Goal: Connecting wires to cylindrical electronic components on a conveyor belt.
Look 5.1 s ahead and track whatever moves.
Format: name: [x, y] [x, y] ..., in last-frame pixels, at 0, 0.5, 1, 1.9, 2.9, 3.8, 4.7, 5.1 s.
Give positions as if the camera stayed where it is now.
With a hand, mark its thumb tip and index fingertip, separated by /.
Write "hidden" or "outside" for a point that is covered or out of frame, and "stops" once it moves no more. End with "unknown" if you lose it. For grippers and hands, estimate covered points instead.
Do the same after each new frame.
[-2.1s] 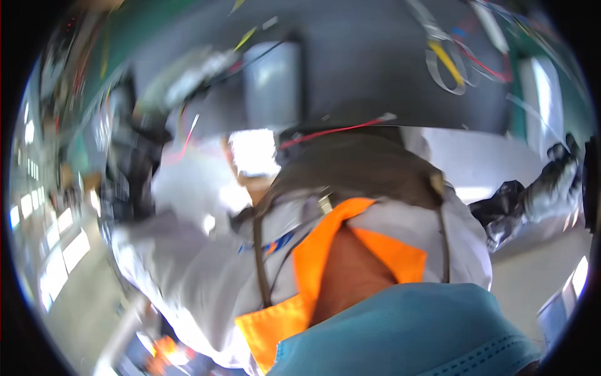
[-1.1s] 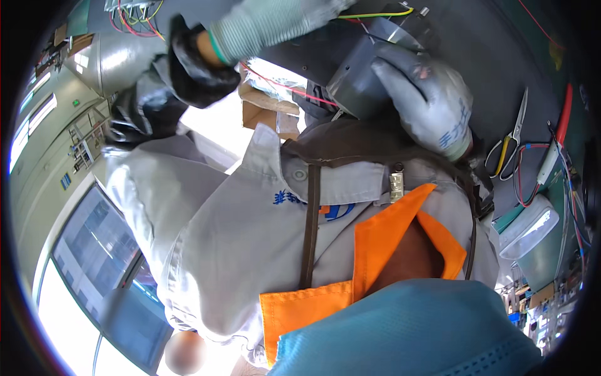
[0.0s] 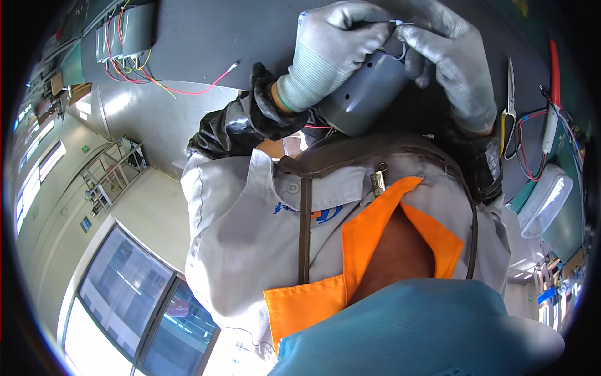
gray cylindrical motor with wires: [364, 92] [390, 95] [391, 101] [376, 88] [379, 79] outside hidden hidden
yellow-handled scissors: [509, 115] [509, 115] [509, 115] [510, 128] [455, 110] hidden [510, 125] [510, 125]
blue test cable with clip: hidden hidden hidden hidden hidden hidden [463, 121] [477, 114]
white zip tie: [399, 24] [426, 45] [444, 30] [464, 60] [428, 51] hidden hidden hidden
left hand: [380, 35]/[384, 23] [392, 44]/[399, 15] [416, 78]/[399, 67] [430, 59]/[439, 38] outside unknown
right hand: [403, 27]/[394, 1] [449, 49]/[448, 48] [472, 22]/[455, 11] [490, 141]/[501, 120] [442, 122]/[464, 91] [430, 3]/outside [433, 128]/[425, 98] [468, 97]/[484, 65]

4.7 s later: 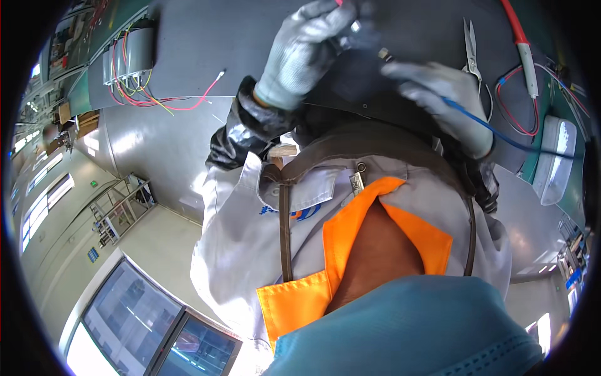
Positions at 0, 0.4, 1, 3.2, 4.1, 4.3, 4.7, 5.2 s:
gray cylindrical motor with wires: hidden hidden hidden outside outside outside outside [171, 36]
red and white test probe: [521, 45] [521, 45] [521, 45] outside [529, 51] stops
blue test cable with clip: [451, 103] [463, 94] [464, 98] [465, 117] [373, 101] [456, 12] hidden hidden
left hand: [338, 16]/[351, 27] [375, 1]/[400, 4] [380, 8]/[406, 11] [402, 29]/[416, 29] [315, 48]/[313, 54] outside outside [188, 57]/[161, 37]
right hand: [409, 94]/[396, 71] [431, 50]/[436, 19] [433, 55]/[437, 24] outside [475, 54]/[464, 33] [482, 83]/[480, 83] [445, 62]/[430, 45] outside

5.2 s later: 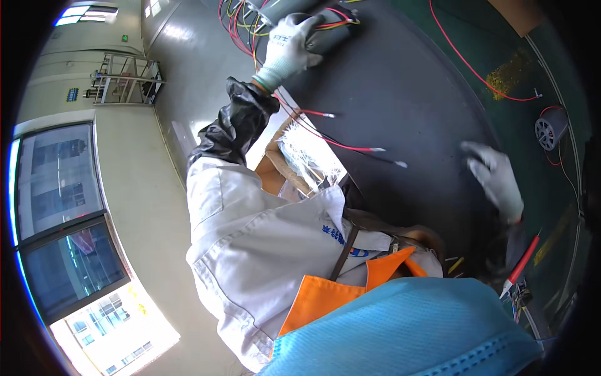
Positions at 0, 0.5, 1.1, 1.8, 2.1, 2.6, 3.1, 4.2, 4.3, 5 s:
gray cylindrical motor with wires: [329, 30] [314, 12] [318, 14] [320, 42] stops
gray cylindrical motor with wires: hidden hidden [457, 3] [435, 185] [414, 164] [402, 175] [388, 166] [436, 179] stops
left hand: [316, 55]/[316, 15] [306, 32]/outside [309, 33]/outside [453, 119]/[456, 112] [412, 115]/[417, 97] [385, 140]/[372, 100] [280, 175]/[246, 143] [341, 35]/outside [339, 18]/outside [404, 202]/[421, 146]
right hand: [471, 161]/[465, 144] outside [473, 28]/[468, 30] [433, 223]/[442, 213] [398, 220]/[396, 195] [426, 124]/[404, 83] [406, 111]/[379, 97] [469, 196]/[465, 185] [467, 205]/[461, 192] [441, 232]/[431, 216]

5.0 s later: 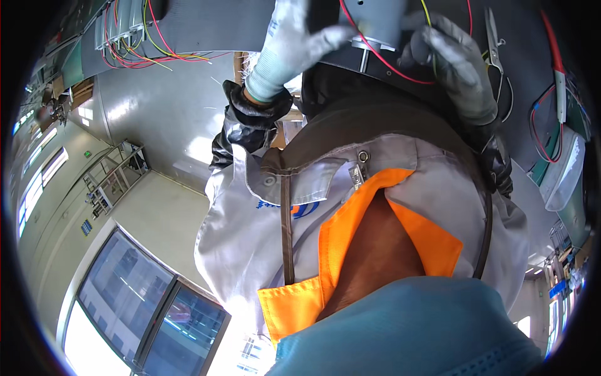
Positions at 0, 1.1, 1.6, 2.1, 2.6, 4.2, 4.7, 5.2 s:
gray cylindrical motor with wires: [376, 19] [376, 19] [354, 8] outside outside [343, 25] [344, 36] [369, 34]
left hand: [353, 29]/outside outside outside outside outside outside outside outside
right hand: [432, 32]/[404, 24] [423, 113]/[391, 78] [271, 135]/[268, 121] [516, 70]/[526, 48] [581, 167]/[580, 161] outside outside outside

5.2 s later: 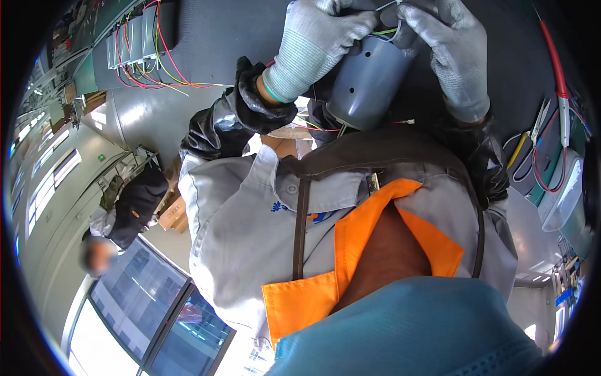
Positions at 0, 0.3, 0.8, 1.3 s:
gray cylindrical motor with wires: [370, 77] [375, 82] [389, 86] [379, 89]
white zip tie: [388, 8] [405, 18] [412, 25] [415, 26]
left hand: [366, 26]/[370, 13] [389, 22]/[396, 11] [387, 30]/[386, 4] [393, 52]/[399, 39]
right hand: [401, 8]/outside [408, 17]/[398, 2] [454, 12]/[455, 13] [452, 10]/[431, 12]

